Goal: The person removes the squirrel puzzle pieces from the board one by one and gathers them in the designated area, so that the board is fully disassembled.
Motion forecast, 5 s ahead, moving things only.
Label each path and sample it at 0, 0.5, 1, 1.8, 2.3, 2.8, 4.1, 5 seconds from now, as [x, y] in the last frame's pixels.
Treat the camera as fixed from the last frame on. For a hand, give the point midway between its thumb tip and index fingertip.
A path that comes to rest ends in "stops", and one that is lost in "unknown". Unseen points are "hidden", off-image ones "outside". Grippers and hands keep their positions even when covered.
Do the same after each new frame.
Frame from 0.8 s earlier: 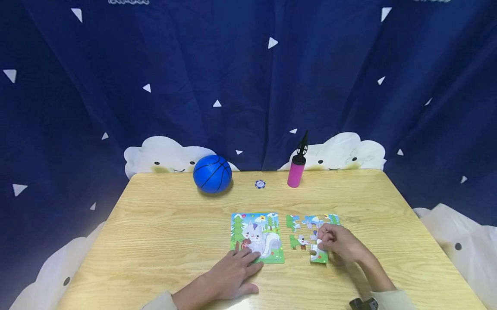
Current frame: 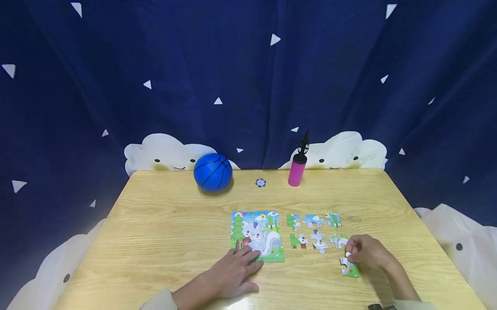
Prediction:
puzzle edge piece with white squirrel body: [259, 252] [259, 252] [259, 252] [256, 251] [257, 249] [259, 247] [320, 263] [326, 268]
left hand: [264, 273] [264, 274] [260, 270] [251, 273] stops
right hand: [350, 255] [345, 248] [294, 232] [262, 246] [262, 245] [264, 243] [324, 257] [314, 247]

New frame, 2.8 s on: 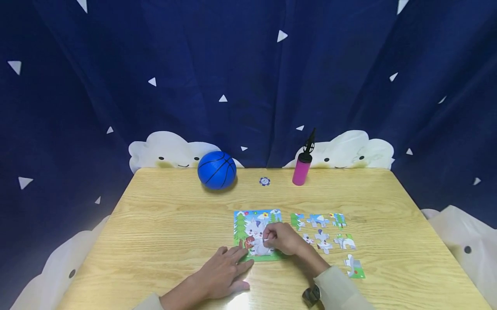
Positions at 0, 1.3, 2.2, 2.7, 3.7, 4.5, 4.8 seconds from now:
puzzle edge piece with white squirrel body: [262, 247] [325, 264] [330, 270] stops
puzzle corner piece with tree trunk and grass: [241, 245] [241, 245] [241, 245] [241, 245] [244, 249] [268, 247] [290, 249]
right hand: [267, 243] [329, 258] [318, 248] [277, 238] [248, 241] [272, 235] [295, 237]

